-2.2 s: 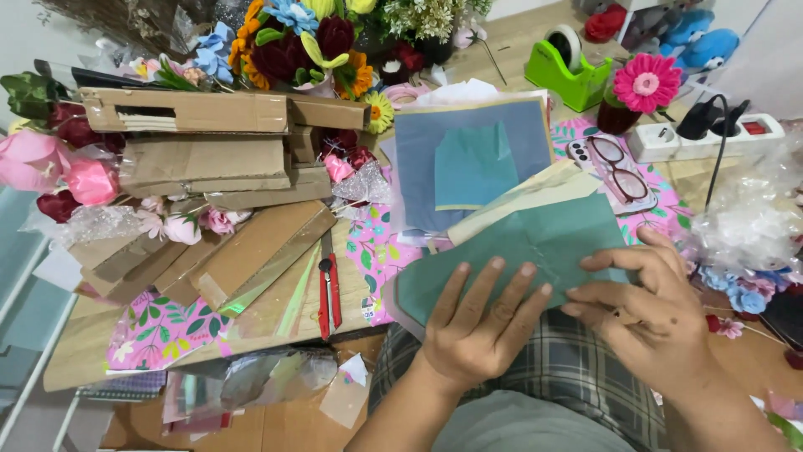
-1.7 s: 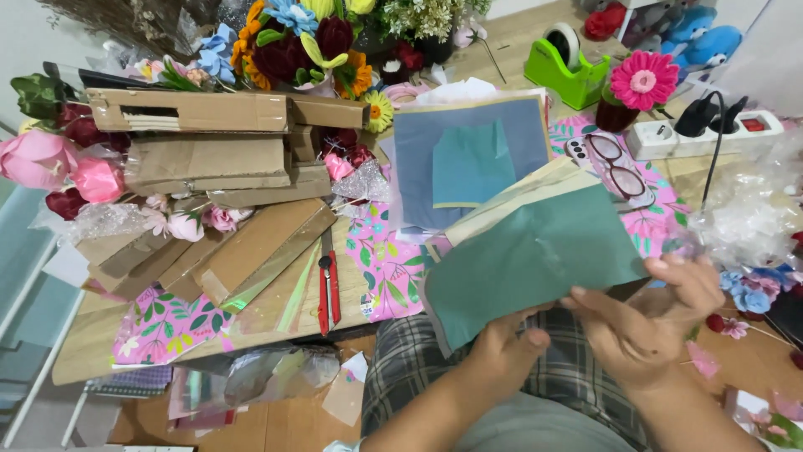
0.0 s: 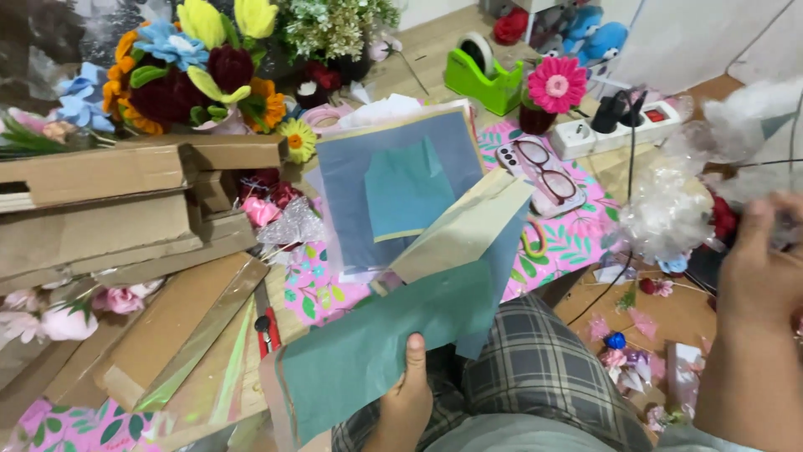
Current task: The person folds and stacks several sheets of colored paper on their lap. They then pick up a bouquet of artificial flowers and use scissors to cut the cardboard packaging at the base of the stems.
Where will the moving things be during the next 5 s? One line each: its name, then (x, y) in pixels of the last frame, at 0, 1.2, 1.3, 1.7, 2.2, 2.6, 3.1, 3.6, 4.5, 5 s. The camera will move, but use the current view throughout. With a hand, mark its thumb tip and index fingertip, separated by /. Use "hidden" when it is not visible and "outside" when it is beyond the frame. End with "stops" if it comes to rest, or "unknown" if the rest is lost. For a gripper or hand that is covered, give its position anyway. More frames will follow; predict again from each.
green paper sheet with gold border: (376, 345) (380, 344) (382, 346) (381, 344) (421, 340) (415, 339) (466, 311) (424, 387) (420, 149) (399, 169)
cream paper sheet with clear border: (462, 229) (462, 229) (462, 229) (462, 229) (462, 229) (462, 229) (462, 229) (462, 229) (462, 229) (478, 237)
long blue paper strip: (499, 264) (499, 264) (499, 264) (499, 264) (499, 264) (499, 264) (499, 264) (499, 264) (500, 320) (496, 299)
left hand: (421, 342)/(412, 331) (427, 343)/(394, 314) (427, 344)/(396, 315) (426, 341)/(394, 312) (463, 336)/(448, 309) (475, 367)/(458, 315) (369, 308)/(363, 274) (318, 315)/(320, 288) (341, 175)/(339, 164) (354, 202)/(323, 180)
right hand: (746, 205)/(757, 197) (705, 219)/(719, 186) (710, 218)/(714, 189) (718, 209)/(787, 190) (490, 370)/(519, 291) (546, 307)/(514, 269) (532, 284)/(523, 274) (493, 325)/(478, 290) (468, 353)/(457, 282) (493, 325)/(456, 287)

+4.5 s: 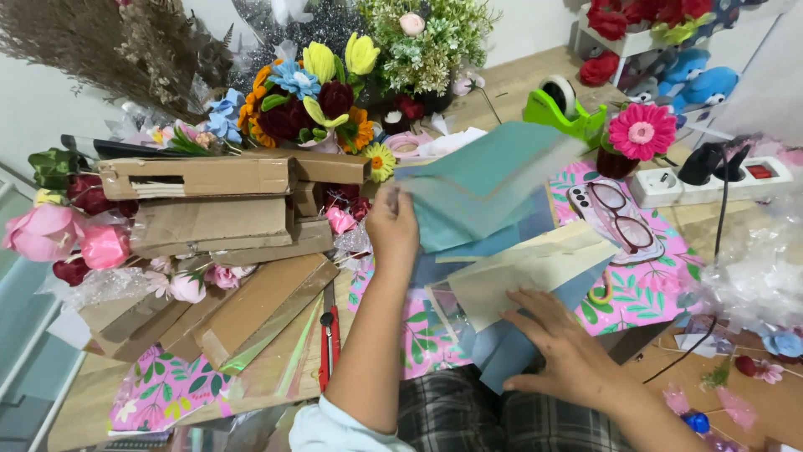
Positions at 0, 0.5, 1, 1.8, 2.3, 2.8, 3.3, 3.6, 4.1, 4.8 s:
green paper sheet with gold border: (483, 182) (462, 198) (462, 206) stops
cream paper sheet with clear border: (527, 270) (525, 270) (521, 287) (520, 300) (502, 318) (495, 359) (417, 397) (420, 389) (412, 377) (425, 379)
long blue paper strip: (517, 339) (527, 329) (547, 343) (560, 363) (533, 385) (524, 441) (666, 391) (667, 375) (641, 342) (644, 325)
left hand: (408, 198)/(407, 188) (416, 223)/(392, 200) (454, 226)/(442, 203) (494, 282)/(485, 243) (510, 330)/(439, 251) (493, 353)/(491, 353) (406, 349)/(414, 343) (365, 342)/(371, 340) (353, 339)/(360, 340) (360, 356)/(369, 354)
right hand: (505, 386)/(503, 313) (537, 364)/(502, 318) (583, 329)/(543, 334) (587, 359)/(571, 348) (600, 364)/(574, 356) (630, 406)/(621, 377) (773, 389)/(746, 367) outside/(785, 369) (783, 355)/(767, 346) (721, 318)/(724, 265)

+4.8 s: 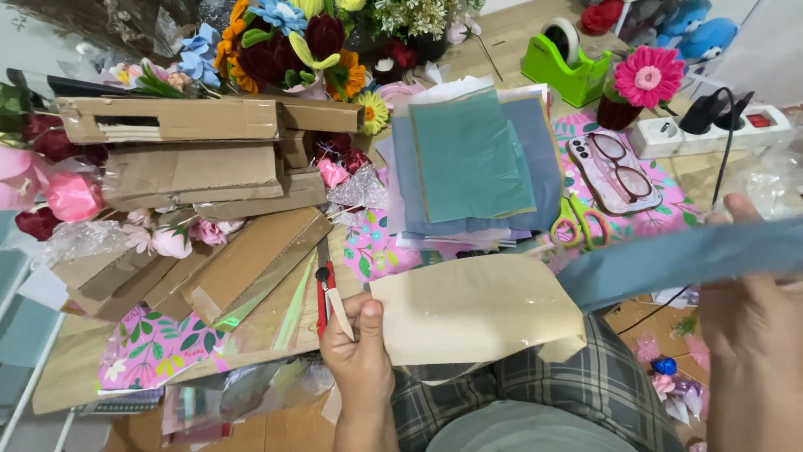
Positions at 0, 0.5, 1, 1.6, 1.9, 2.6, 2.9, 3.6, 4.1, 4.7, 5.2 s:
cream paper sheet with clear border: (470, 310) (530, 291) (579, 309) (569, 351) (548, 326) (430, 313) (398, 325) (517, 314) (518, 323) (525, 344) (519, 333)
long blue paper strip: (684, 257) (706, 133) (754, 303) (682, 355) (685, 338) (699, 206) (676, 193) (569, 264) (568, 256) stops
left hand: (371, 304)/(379, 303) (454, 390)/(450, 369) (533, 439)/(554, 359) (557, 321)/(534, 351) (537, 329)/(526, 354) (415, 327)/(415, 357) (375, 337)/(386, 327) (479, 266)/(488, 279) (488, 273)/(494, 281) (488, 286)/(490, 290) (489, 286)/(477, 252)
right hand: (741, 256)/(742, 207) (621, 294)/(593, 261) (629, 251)/(633, 227) (594, 286)/(589, 274) (605, 275)/(596, 261) (613, 242)/(616, 246) (583, 256)/(589, 281) (505, 313)/(515, 332) (550, 317)/(548, 300) (475, 276)/(472, 253) (496, 278)/(487, 269)

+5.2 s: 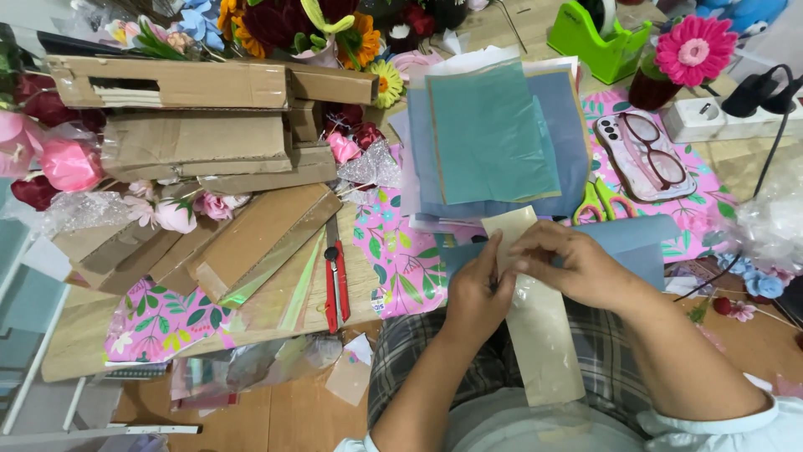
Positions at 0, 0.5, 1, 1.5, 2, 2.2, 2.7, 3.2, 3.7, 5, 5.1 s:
cream paper sheet with clear border: (537, 320) (540, 316) (539, 313) (531, 294) (522, 290) (498, 285) (482, 298) (500, 312) (507, 305) stops
left hand: (507, 270)/(495, 234) (520, 269)/(509, 262) (509, 264)/(512, 275) (502, 262)/(501, 275) (485, 259)/(487, 267) (466, 255)/(468, 266) (465, 252)/(468, 265) (485, 271)/(513, 271) (517, 261)/(518, 251) (493, 248)/(489, 244) (495, 249)/(492, 246)
right hand: (516, 262)/(506, 252) (517, 253)/(525, 235) (524, 244)/(528, 226) (579, 219)/(597, 187) (704, 199)/(736, 181) outside outside (598, 236)/(616, 241) (523, 237)/(546, 232) (517, 256)/(517, 242) (511, 255)/(511, 241)

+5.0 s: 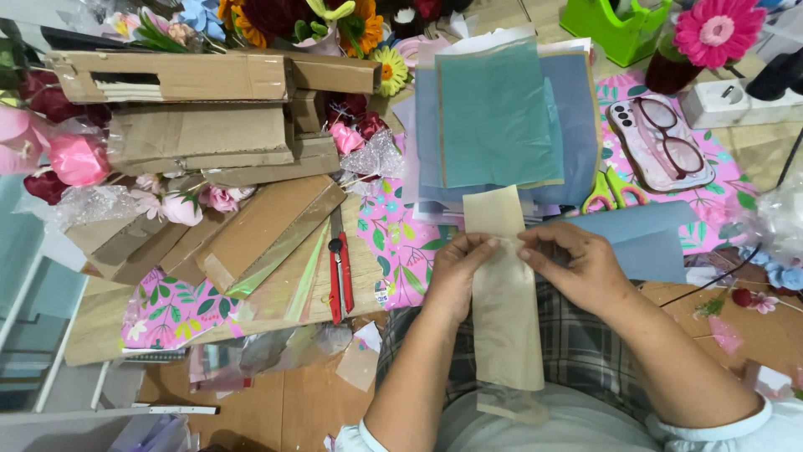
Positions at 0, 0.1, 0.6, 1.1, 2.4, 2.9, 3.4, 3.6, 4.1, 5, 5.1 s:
cream paper sheet with clear border: (504, 295) (505, 297) (535, 288) (527, 287) (506, 303) (518, 267) (527, 255) (526, 244) (501, 239) (485, 126) (490, 127)
left hand: (497, 242)/(494, 238) (499, 243)/(497, 239) (486, 245)/(496, 235) (489, 252)/(494, 240) (476, 243)/(465, 250) (485, 250)/(468, 255) (496, 261)/(443, 221) (511, 273)/(458, 227) (487, 267)/(464, 238) (448, 141)/(439, 79) (444, 150)/(473, 80)
right hand: (522, 251)/(521, 237) (515, 250)/(516, 236) (562, 246)/(562, 235) outside (533, 285)/(539, 246) (555, 265)/(573, 222) (576, 257)/(605, 215) (580, 249)/(612, 210) (598, 243)/(614, 203) (568, 255)/(574, 219) (566, 256)/(571, 220)

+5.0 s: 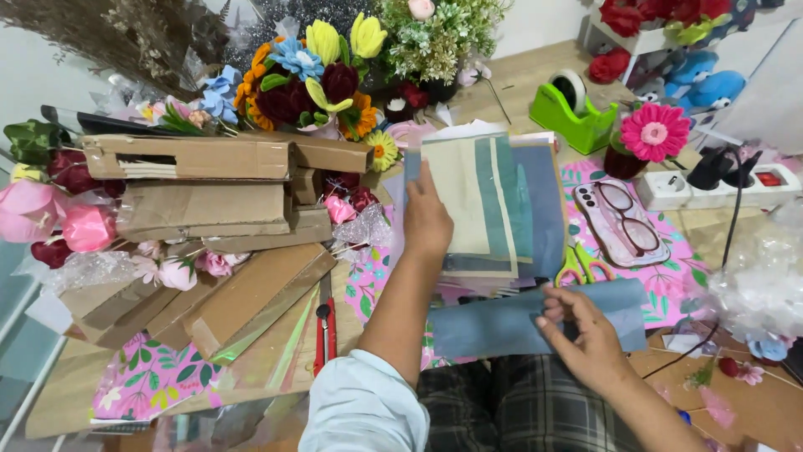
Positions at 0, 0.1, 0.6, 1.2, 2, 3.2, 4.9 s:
long blue paper strip: (533, 320) (533, 320) (533, 320) (535, 330) (568, 377) (530, 377) (509, 390)
left hand: (431, 214)/(423, 161) (427, 221)/(453, 162) (495, 219)/(481, 195) (468, 242)/(448, 195) (469, 383)/(471, 369) (529, 423)/(529, 434) outside
right hand: (542, 322)/(546, 288) (541, 323)/(544, 289) (534, 329)/(530, 302) (560, 360)/(542, 342) (598, 415)/(581, 388) (533, 428)/(540, 421) (762, 289)/(772, 300)

